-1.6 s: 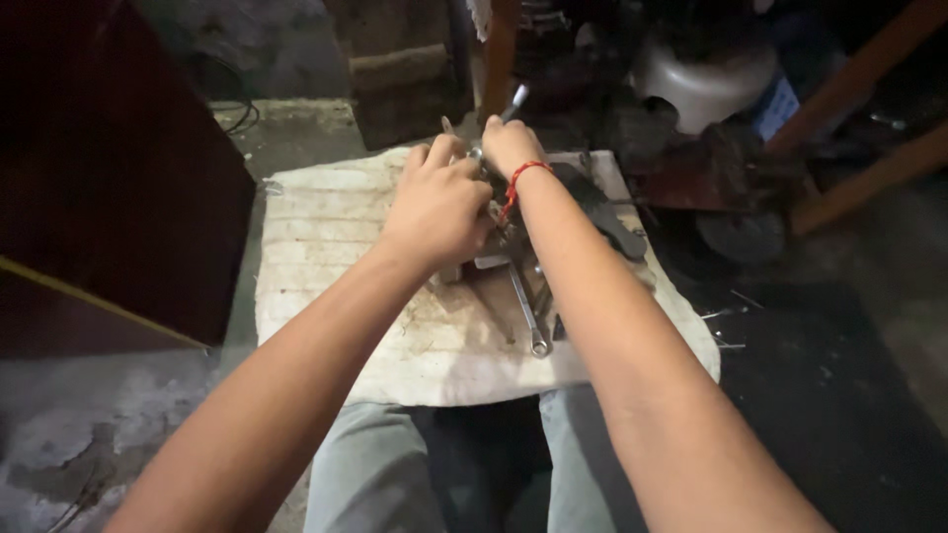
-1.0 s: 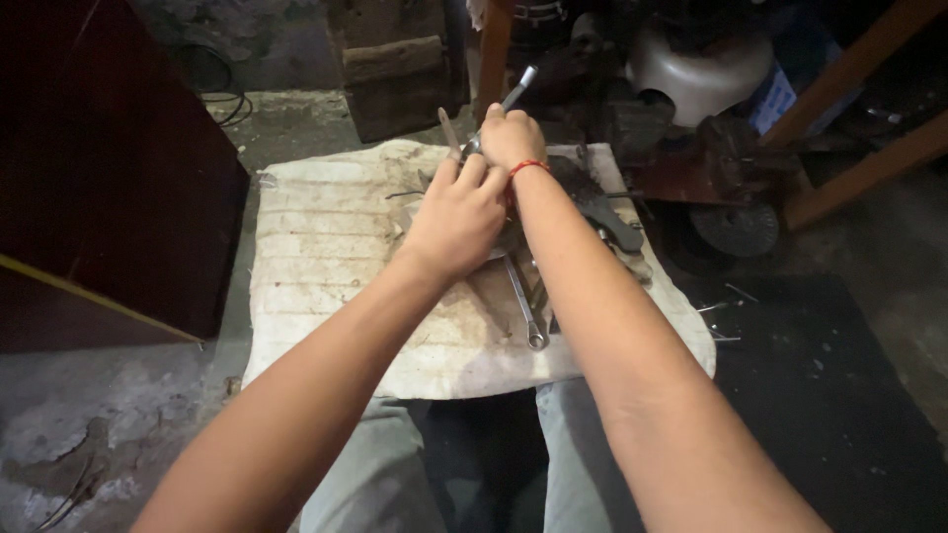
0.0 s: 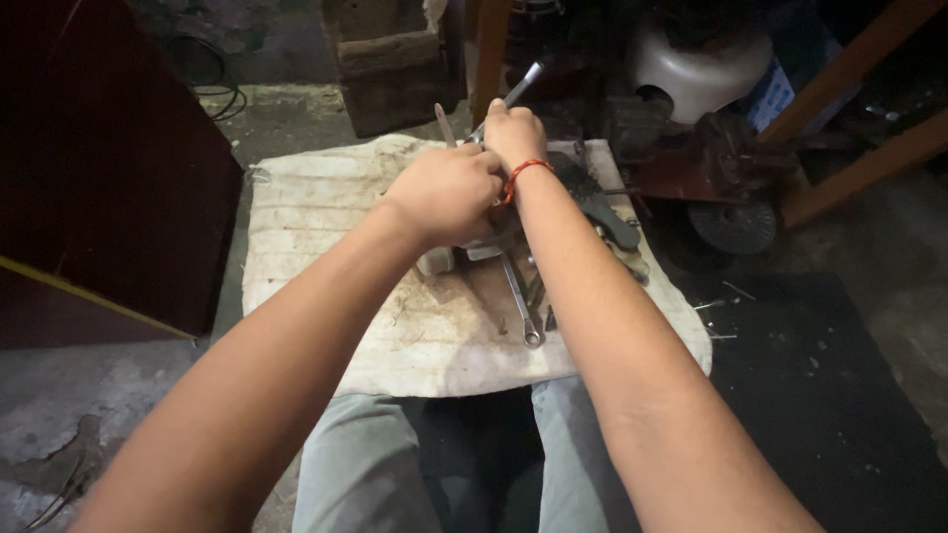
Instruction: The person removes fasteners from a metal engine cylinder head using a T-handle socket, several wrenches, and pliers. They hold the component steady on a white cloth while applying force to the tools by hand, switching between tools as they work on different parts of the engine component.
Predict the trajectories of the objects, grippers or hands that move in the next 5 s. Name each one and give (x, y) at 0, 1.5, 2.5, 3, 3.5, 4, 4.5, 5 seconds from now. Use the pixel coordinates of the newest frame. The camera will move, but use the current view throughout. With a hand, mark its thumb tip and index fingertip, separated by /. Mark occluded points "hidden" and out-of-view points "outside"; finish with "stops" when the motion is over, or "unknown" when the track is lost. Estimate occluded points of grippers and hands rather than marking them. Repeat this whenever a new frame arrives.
long silver offset ring wrench: (504, 105) (552, 89) (562, 212) (554, 226) (551, 237) (560, 205) (529, 131) (456, 121)
left hand: (482, 215)/(483, 204) (443, 62)/(447, 110) (442, 59)/(447, 103) (442, 60)/(447, 104) (444, 62)/(449, 106) (443, 61)/(450, 104) (441, 60)/(449, 102) (425, 47)/(404, 70)
right hand: (498, 99)/(497, 126) (541, 85)/(528, 97) (545, 194)/(563, 198) (540, 210)/(560, 215) (539, 217)/(559, 228) (540, 191)/(561, 185) (508, 140)/(521, 120) (465, 131)/(455, 122)

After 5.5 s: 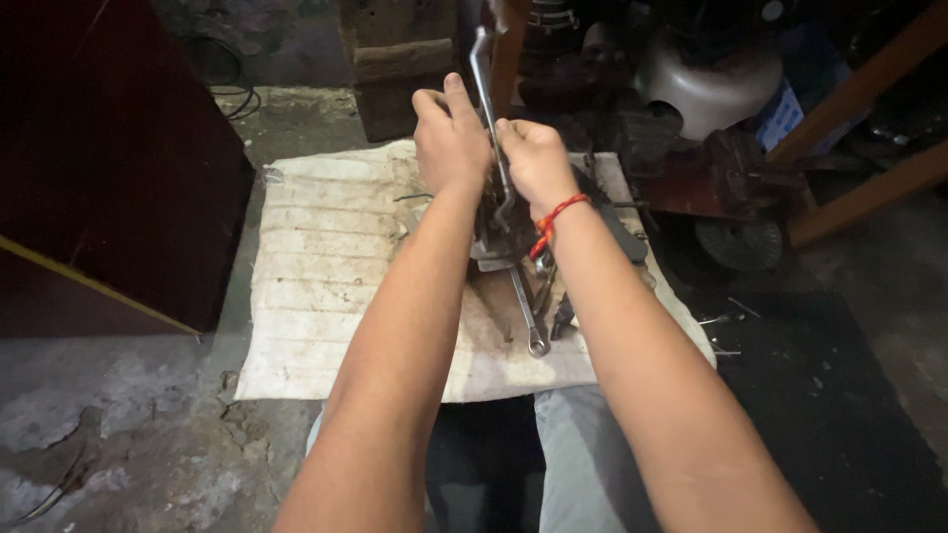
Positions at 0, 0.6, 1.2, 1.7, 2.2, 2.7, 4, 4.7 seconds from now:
long silver offset ring wrench: (492, 130) (587, 205) (581, 242) (575, 255) (485, 144) (482, 141) (525, 97) (537, 97)
left hand: (451, 75)/(447, 106) (455, 80)/(453, 104) (455, 84)/(453, 107) (456, 84)/(452, 108) (459, 85)/(453, 111) (451, 81)/(446, 112) (510, 196)/(496, 171) (496, 234)/(490, 221)
right hand: (496, 121)/(484, 143) (587, 197)/(598, 190) (586, 234)/(597, 231) (578, 250)/(590, 251) (497, 153)/(498, 140) (481, 135)/(477, 142) (514, 96)/(511, 114) (524, 95)/(521, 109)

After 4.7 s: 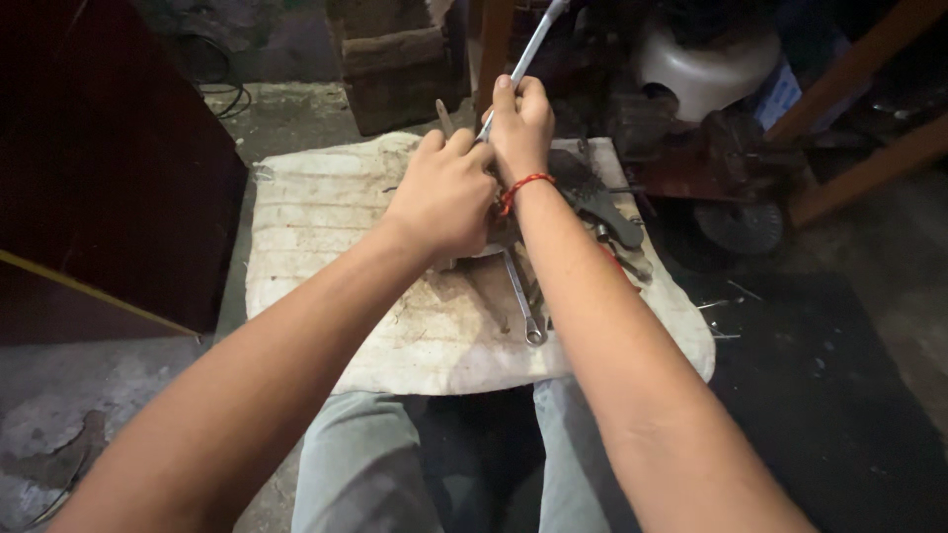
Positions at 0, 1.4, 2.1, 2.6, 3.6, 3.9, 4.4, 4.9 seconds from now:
long silver offset ring wrench: (515, 77) (520, 72) (515, 73) (513, 77) (513, 73) (512, 73) (500, 91) (501, 82)
left hand: (477, 217)/(470, 205) (488, 222)/(486, 198) (475, 216)/(481, 201) (476, 216)/(480, 194) (481, 218)/(477, 196) (482, 200)/(469, 183) (571, 330)/(574, 317) (573, 324)/(569, 315)

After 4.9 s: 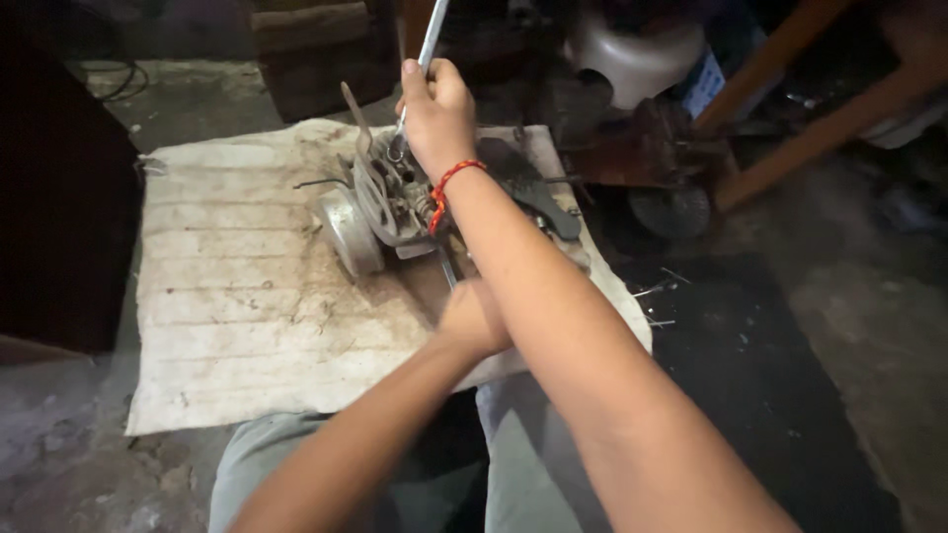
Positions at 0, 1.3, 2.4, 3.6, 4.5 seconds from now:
left hand: (512, 325)/(508, 315) (366, 87)/(377, 107) (369, 97)/(384, 98) (424, 65)/(395, 25) (410, 83)/(426, 73)
right hand: (413, 65)/(413, 84) (397, 89)/(423, 86) (399, 90)/(409, 114) (387, 106)/(397, 91) (389, 138)/(395, 120)

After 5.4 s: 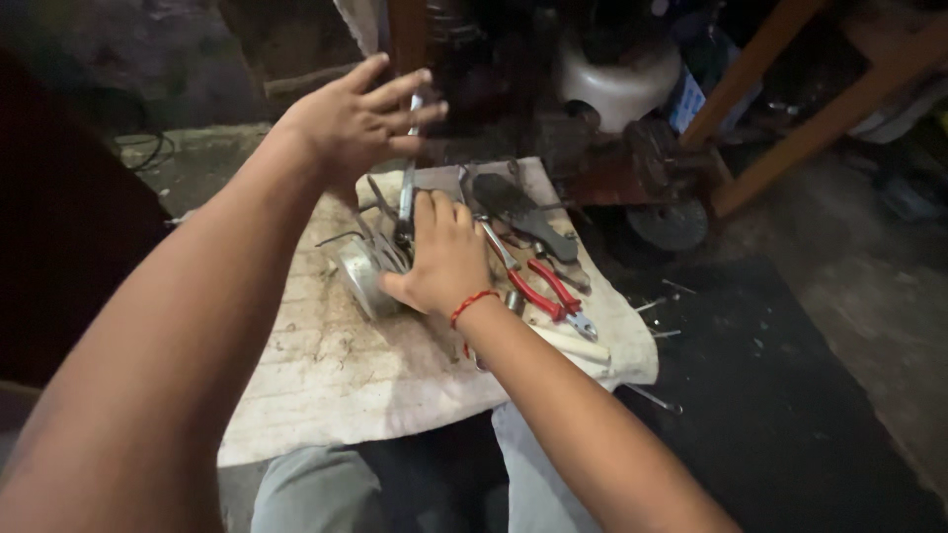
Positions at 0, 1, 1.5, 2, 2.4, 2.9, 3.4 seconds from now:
long silver offset ring wrench: (412, 155) (370, 141) (353, 145) (374, 133) (355, 147) (427, 126) (414, 123)
metal engine cylinder head: (400, 264) (396, 257) (389, 255) (389, 258) (392, 257) (395, 248) (399, 242)
left hand: (344, 206)/(419, 143) (360, 197)/(370, 177) (362, 199)/(364, 176) (384, 134)/(386, 121) (347, 136)/(359, 146) (447, 129)/(448, 127) (393, 142)/(388, 134)
right hand: (386, 278)/(425, 191) (382, 275)/(420, 185) (380, 275)/(420, 182) (376, 273)/(415, 186) (381, 276)/(415, 182) (354, 205)/(384, 170) (393, 197)/(401, 182)

